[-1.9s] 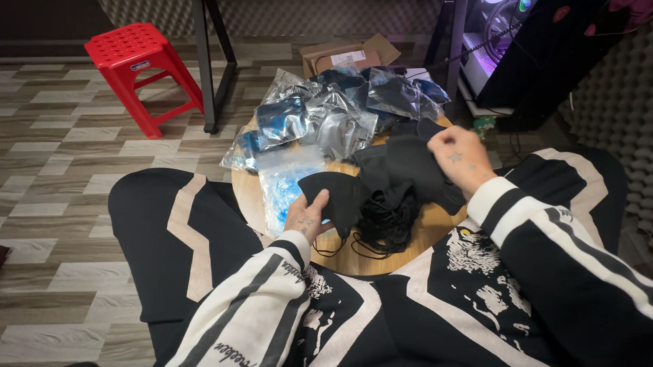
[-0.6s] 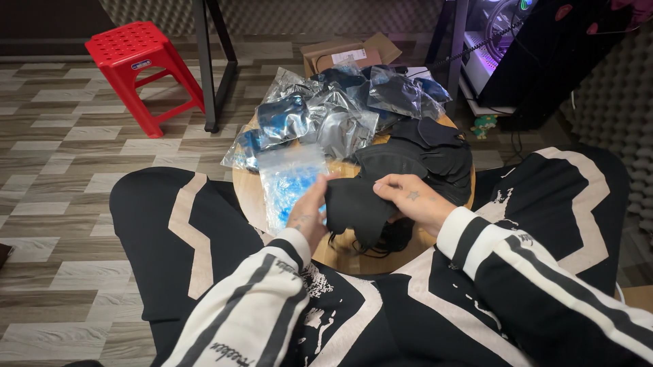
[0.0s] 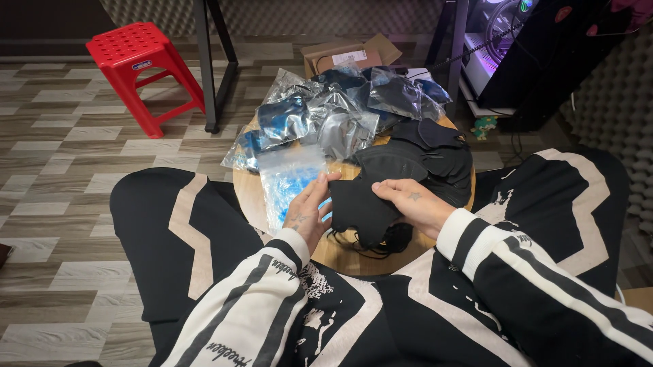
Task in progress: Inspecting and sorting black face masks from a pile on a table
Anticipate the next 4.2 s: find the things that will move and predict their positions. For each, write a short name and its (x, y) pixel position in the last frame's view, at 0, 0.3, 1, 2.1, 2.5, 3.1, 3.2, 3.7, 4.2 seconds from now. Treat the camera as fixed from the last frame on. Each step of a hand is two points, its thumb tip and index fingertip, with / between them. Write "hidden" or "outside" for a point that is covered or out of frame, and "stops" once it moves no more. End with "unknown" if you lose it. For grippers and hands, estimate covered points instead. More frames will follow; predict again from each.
stack of black face masks: (355, 208) (354, 209) (337, 210) (339, 210) (331, 205) (336, 216) (338, 216) (343, 216) (354, 207)
black face mask: hidden hidden (389, 165) (391, 173) (394, 165) (351, 207) (354, 208) (357, 211) (359, 205)
left hand: (326, 176)/(340, 176) (328, 168)/(346, 176) (330, 196)/(322, 206) (332, 193)/(325, 205) (318, 191)/(314, 202) (343, 193)/(343, 202) (346, 190)/(347, 203) (338, 177)/(332, 200) (322, 173)/(334, 168)
right hand: (374, 188)/(366, 199) (373, 185)/(366, 197) (396, 185)/(392, 175) (415, 168)/(413, 159) (421, 149)/(417, 145) (369, 194)/(370, 188) (372, 195)/(373, 189) (371, 187)/(370, 182) (375, 183)/(367, 186)

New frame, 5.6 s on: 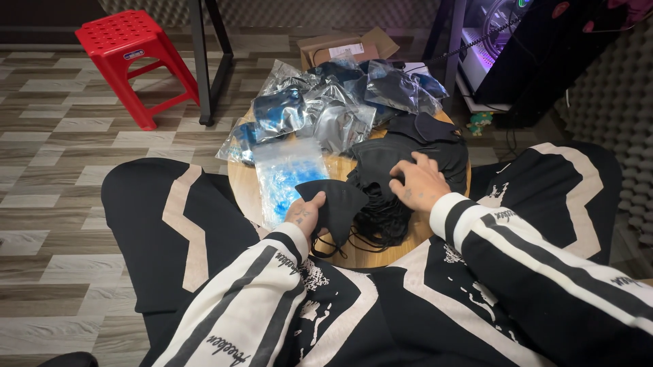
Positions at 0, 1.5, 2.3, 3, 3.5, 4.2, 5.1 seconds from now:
stack of black face masks: (336, 205) (322, 195) (338, 206) (352, 202) (353, 203) (338, 201) (339, 202)
black face mask: (383, 161) (390, 164) (353, 202) (356, 200) (357, 201) hidden hidden
left hand: (329, 190)/(323, 201) (307, 188)/(302, 197) (329, 157)/(331, 187) (319, 167)/(333, 162) (335, 168)/(348, 176) (328, 185)/(323, 196) (333, 185)/(328, 195)
right hand: (393, 183)/(394, 174) (411, 150)/(407, 146) (373, 190)/(375, 188) (371, 180)/(363, 191) (368, 180)/(363, 192) (388, 179)/(391, 171) (401, 170)/(402, 165)

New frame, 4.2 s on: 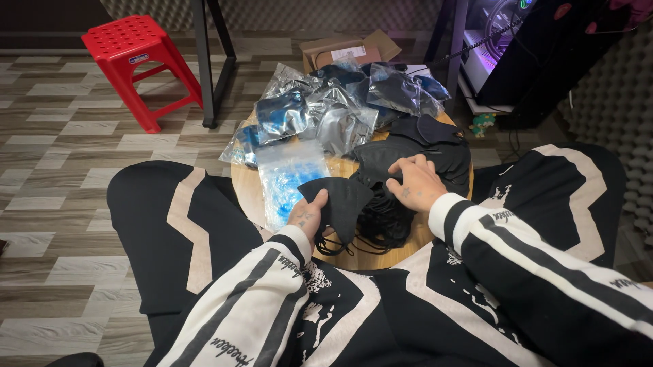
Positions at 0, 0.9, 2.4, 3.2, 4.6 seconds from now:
black face mask: (384, 160) (383, 164) (353, 203) (356, 201) hidden
left hand: (329, 188)/(324, 199) (334, 188)/(329, 198) (341, 185)/(342, 197) (312, 166)/(330, 164) (330, 193)/(326, 204)
right hand: (389, 182)/(392, 173) (402, 173)/(403, 167) (374, 192)/(376, 188) (372, 186)/(366, 190) (390, 183)/(392, 176)

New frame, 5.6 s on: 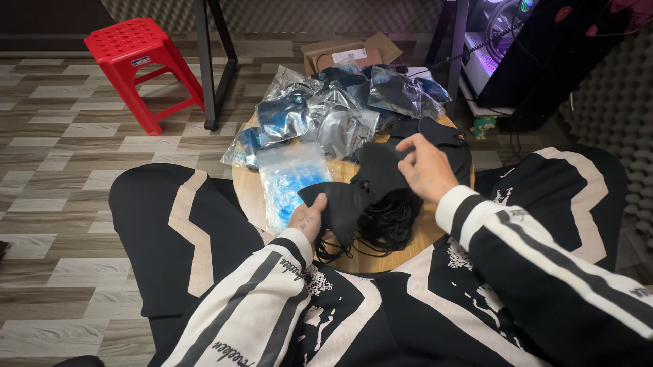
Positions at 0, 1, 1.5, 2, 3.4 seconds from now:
black face mask: (383, 170) (351, 203) (354, 205) (356, 207) hidden
left hand: (323, 194)/(318, 204) (342, 185)/(339, 194) (319, 163)/(337, 188) (334, 172)/(333, 192) (328, 193)/(325, 204)
right hand: (403, 165)/(401, 152) (367, 187)/(369, 184) (370, 186)/(371, 183) (371, 187)/(368, 191) (388, 182)/(393, 176)

